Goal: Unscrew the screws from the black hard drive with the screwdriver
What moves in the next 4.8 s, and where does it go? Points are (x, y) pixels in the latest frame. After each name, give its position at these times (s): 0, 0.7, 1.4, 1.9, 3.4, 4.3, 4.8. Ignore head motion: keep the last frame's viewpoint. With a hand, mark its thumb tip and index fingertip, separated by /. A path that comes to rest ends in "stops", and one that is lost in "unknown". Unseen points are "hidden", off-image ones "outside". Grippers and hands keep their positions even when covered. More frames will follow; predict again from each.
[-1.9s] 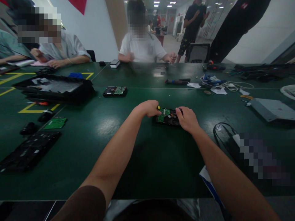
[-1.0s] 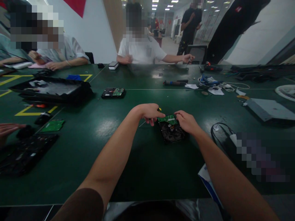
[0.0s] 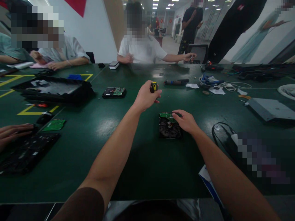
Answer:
black and yellow screwdriver: (154, 90) (158, 95) (158, 95) (158, 95) (161, 96) (162, 96) (160, 98)
left hand: (161, 91)/(159, 86) (163, 96)/(164, 87) (163, 96)/(164, 88) (163, 96)/(164, 89) (168, 100)/(166, 93) (169, 98)/(169, 93) (165, 88)/(166, 92)

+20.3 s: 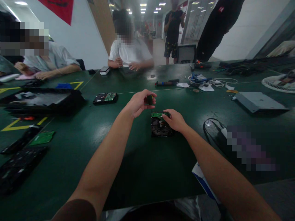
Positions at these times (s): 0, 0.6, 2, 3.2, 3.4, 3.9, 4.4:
left hand: (152, 92)/(155, 96) (157, 94)/(157, 97) (153, 94)/(156, 98) (150, 94)/(153, 100) (147, 91)/(149, 97) (148, 91)/(151, 94) (151, 92)/(152, 95)

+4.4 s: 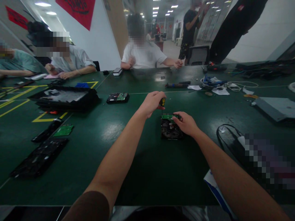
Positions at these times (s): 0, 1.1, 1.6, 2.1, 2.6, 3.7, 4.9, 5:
left hand: (166, 94)/(166, 97) (163, 93)/(166, 96) (163, 91)/(164, 97) (161, 90)/(164, 94) (166, 91)/(168, 95) (164, 94)/(166, 96) stops

